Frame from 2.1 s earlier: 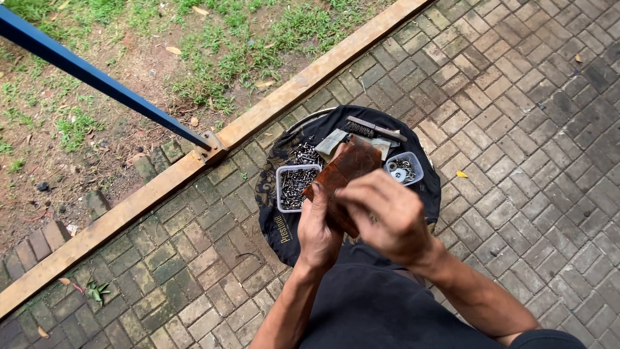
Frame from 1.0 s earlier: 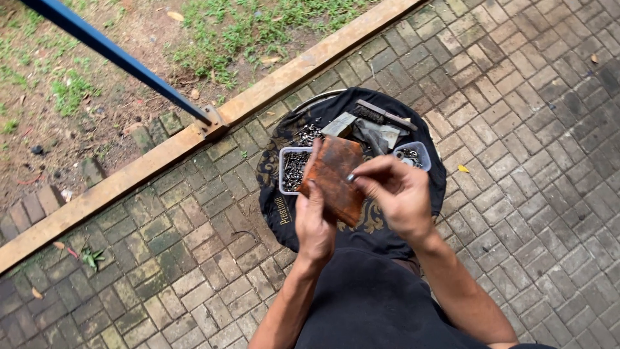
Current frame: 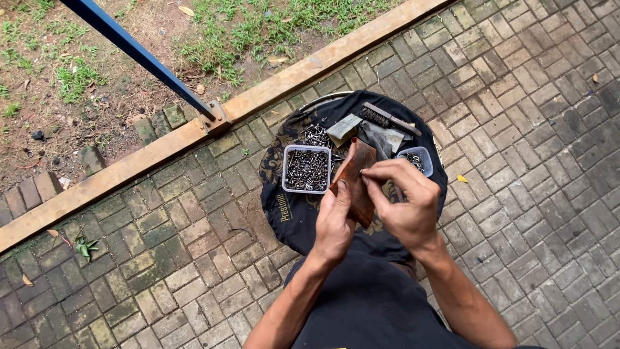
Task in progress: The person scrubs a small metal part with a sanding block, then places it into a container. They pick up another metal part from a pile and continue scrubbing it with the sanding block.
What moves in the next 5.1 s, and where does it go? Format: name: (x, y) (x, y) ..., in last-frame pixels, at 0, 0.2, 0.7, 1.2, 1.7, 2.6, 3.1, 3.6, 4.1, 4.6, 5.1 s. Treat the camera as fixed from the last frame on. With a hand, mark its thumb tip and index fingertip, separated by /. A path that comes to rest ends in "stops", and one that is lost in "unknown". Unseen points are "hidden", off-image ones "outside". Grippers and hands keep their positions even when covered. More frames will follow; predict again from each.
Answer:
orange sandpaper piece: (356, 179) (361, 175) (363, 183) (361, 183) (362, 191) (353, 189) (362, 192) (360, 188) (368, 189) (363, 189) (357, 186)
small metal bolt: (361, 173) hidden hidden hidden hidden (370, 175) (379, 177) (378, 180) hidden hidden hidden
left hand: (341, 178)/(354, 149) (345, 178)/(359, 149) (333, 177)/(365, 161) (336, 188)/(366, 185) (333, 183)/(368, 175) (342, 174)/(343, 157) (342, 180)/(336, 170) (343, 183)/(331, 173) (356, 203)/(357, 185) (349, 211)/(356, 192) (351, 214)/(356, 195)
right hand: (368, 174)/(363, 173) (359, 197)/(350, 192) (350, 204)/(346, 204) (360, 198)/(355, 196) (368, 189)/(361, 187) (374, 173)/(372, 170) (385, 175)/(386, 171) (384, 178)/(386, 176) (376, 182)/(378, 180) (368, 189)/(370, 190) (361, 182)/(361, 179)

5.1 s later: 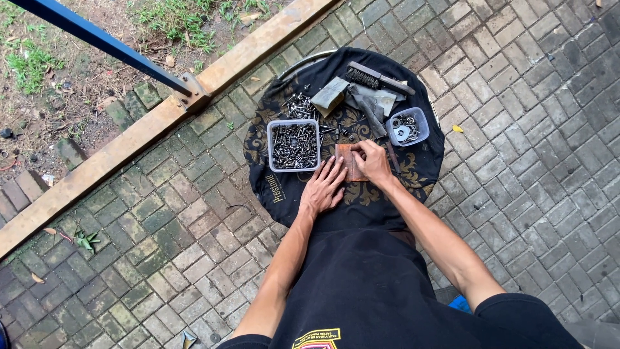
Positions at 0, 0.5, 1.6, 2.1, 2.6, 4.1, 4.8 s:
left hand: (345, 189)/(349, 168) (344, 188)/(348, 168) (345, 188)/(346, 168) (344, 188)/(347, 168) (344, 188)/(346, 168) (342, 189)/(344, 172) (343, 194)/(336, 181)
right hand: (353, 153)/(353, 149) (350, 157)/(351, 156) (344, 160)/(350, 160) (342, 156)/(348, 157) (339, 155)/(345, 156) (320, 144)/(320, 141) (279, 142)/(280, 137)

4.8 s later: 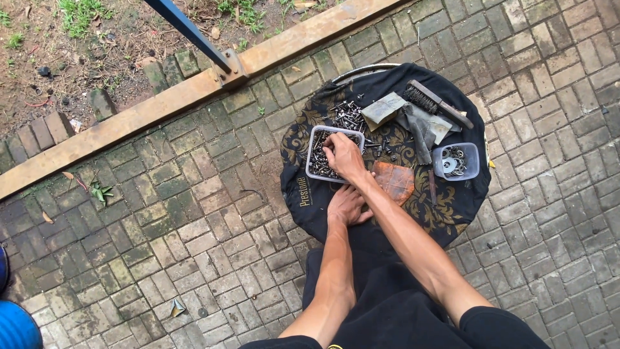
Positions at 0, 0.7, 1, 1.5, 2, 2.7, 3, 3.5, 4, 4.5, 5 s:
small metal bolt: hidden (364, 150) (390, 177) hidden hidden hidden hidden hidden hidden hidden hidden
left hand: (372, 213)/(366, 198) (375, 208)/(379, 189) stops
right hand: (324, 150)/(326, 146) (364, 154)/(364, 144) (390, 178)/(391, 174) (389, 169)/(392, 169) (393, 172)/(396, 173) (381, 173)/(381, 171) (375, 170)/(374, 169) (385, 172)/(386, 170) (390, 172)/(394, 172) (389, 173)/(392, 176) (377, 180)/(382, 183)

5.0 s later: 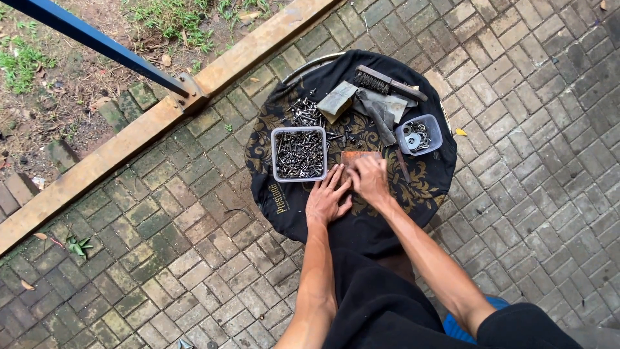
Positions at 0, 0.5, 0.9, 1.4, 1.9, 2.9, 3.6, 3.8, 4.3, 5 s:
right hand: (347, 170)/(352, 172) (344, 173)/(351, 173) (358, 153)/(364, 154) (354, 152)/(360, 154) (355, 151)/(358, 156) (349, 172)/(353, 172) (357, 163)/(360, 168) (348, 173)/(353, 174) (363, 160)/(367, 159) (360, 163)/(359, 163)

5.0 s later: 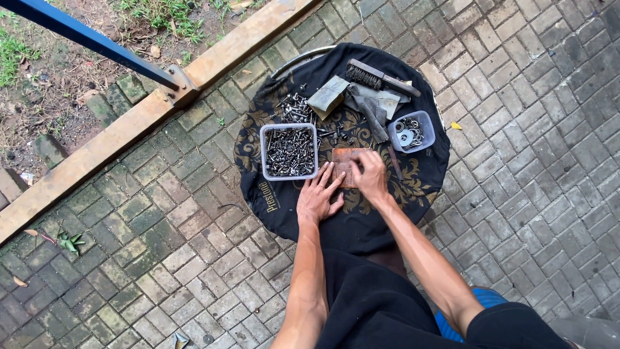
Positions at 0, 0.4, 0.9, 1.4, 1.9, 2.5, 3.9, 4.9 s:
right hand: (352, 160)/(351, 160) (348, 164)/(350, 163) (345, 165)/(348, 166) (353, 160)/(353, 163) (354, 160)/(357, 162) (347, 167)/(351, 164) (338, 170)/(341, 170) (355, 162)/(355, 162)

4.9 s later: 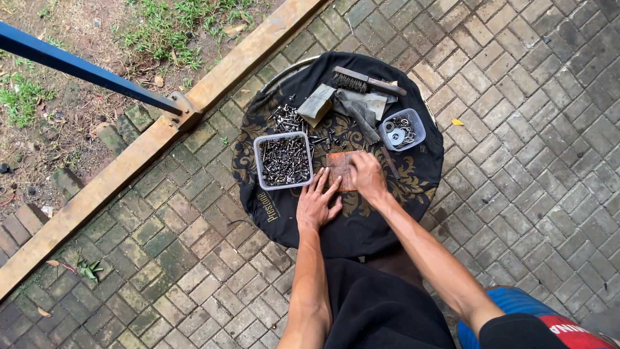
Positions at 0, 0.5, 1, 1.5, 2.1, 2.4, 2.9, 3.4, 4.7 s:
right hand: (349, 165)/(349, 165) (352, 166)/(354, 164) (343, 184)/(342, 184) (340, 188)/(339, 188) (350, 178)/(349, 172) (352, 161)/(348, 158) (364, 154)/(360, 150) (358, 177)/(359, 176) (363, 177)/(361, 176)

